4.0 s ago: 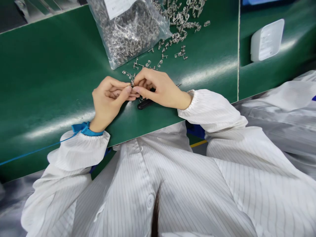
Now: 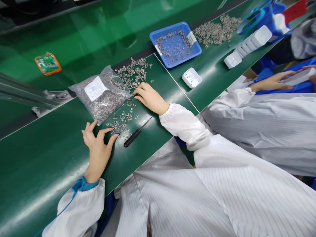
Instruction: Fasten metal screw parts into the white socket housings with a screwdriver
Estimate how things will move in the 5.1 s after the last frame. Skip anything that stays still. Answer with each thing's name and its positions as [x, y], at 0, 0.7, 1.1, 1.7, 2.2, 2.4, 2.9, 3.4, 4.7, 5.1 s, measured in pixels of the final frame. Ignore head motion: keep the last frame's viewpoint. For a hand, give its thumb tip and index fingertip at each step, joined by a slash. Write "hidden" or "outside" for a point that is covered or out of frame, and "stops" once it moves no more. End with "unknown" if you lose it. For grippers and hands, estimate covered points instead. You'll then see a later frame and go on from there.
small metal screw terminal: hidden [112, 137] [113, 138] [114, 137] [115, 134] [118, 134] [115, 136] [115, 135] [115, 139] [117, 138]
left hand: [116, 134]/[112, 129] [119, 142]/[114, 129] [115, 140]/[114, 134] [113, 140]/[112, 134] [116, 139]/[117, 134] [116, 138]/[117, 133] [118, 137]/[118, 133] [116, 136]/[118, 131] [120, 139]/[117, 140] [120, 139]/[117, 135]
right hand: [135, 97]/[133, 95] [117, 137]/[113, 139] [118, 138]/[112, 140] [117, 143]/[114, 135] [116, 140]/[114, 133] [118, 132]/[114, 127] [115, 138]/[117, 134] [115, 138]/[117, 135] [116, 140]/[116, 138] [117, 140]/[119, 136]

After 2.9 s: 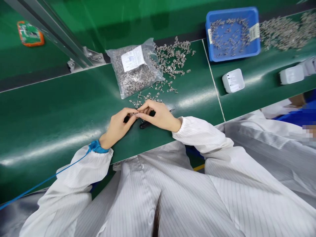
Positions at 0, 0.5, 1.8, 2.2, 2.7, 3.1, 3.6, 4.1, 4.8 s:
left hand: [138, 115]/[137, 112] [136, 115]/[139, 110] [139, 119]/[135, 119] [139, 119]/[137, 114] [137, 115]/[136, 110] [137, 114]/[136, 111] [138, 115]/[139, 114] [136, 113]/[135, 108] [137, 115]/[138, 110]

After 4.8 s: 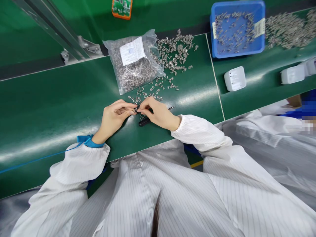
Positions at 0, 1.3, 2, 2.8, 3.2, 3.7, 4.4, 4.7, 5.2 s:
left hand: [135, 112]/[136, 107] [137, 115]/[129, 108] [138, 117]/[131, 111] [136, 114]/[127, 111] [136, 113]/[128, 112] [136, 114]/[129, 113] [138, 115]/[141, 106] [138, 113]/[139, 109] [137, 112]/[136, 111]

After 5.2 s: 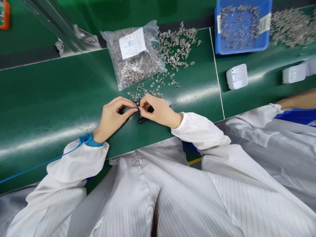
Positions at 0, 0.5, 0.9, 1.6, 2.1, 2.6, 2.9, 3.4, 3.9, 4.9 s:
small metal screw terminal: [138, 106] [136, 106] [135, 105] [136, 107] [137, 107] [153, 81] [186, 59] hidden hidden hidden
left hand: [136, 109]/[135, 108] [136, 109]/[134, 110] [134, 107]/[132, 107] [136, 109]/[126, 113] [136, 111]/[131, 114] [133, 110]/[135, 101] [131, 109]/[135, 109] [131, 110]/[136, 113] [133, 109]/[128, 89] [134, 107]/[128, 99]
right hand: [140, 109]/[142, 109] [139, 107]/[134, 105] [137, 109]/[138, 105] [135, 109]/[139, 105] [137, 107]/[141, 102] [153, 84]/[155, 81] [183, 63]/[185, 55] [181, 64]/[178, 65] [149, 92]/[143, 89] [140, 104]/[131, 100]

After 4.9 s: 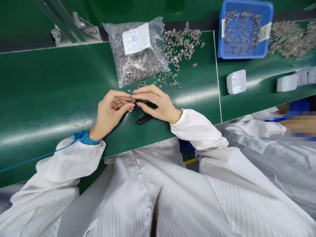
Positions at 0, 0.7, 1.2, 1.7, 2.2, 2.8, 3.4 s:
small metal screw terminal: [133, 100] [135, 101] [134, 106] [136, 103] [150, 89] [140, 95] [190, 46]
left hand: [135, 105]/[128, 97] [135, 104]/[131, 97] [135, 107]/[129, 104] [134, 104]/[132, 102] [128, 112]/[124, 99] [126, 105]/[126, 104] [126, 100]/[131, 90]
right hand: [141, 103]/[132, 98] [141, 102]/[135, 96] [137, 111]/[134, 106] [140, 105]/[138, 102] [152, 92]/[148, 88] [149, 91]/[141, 96] [187, 52]/[191, 44]

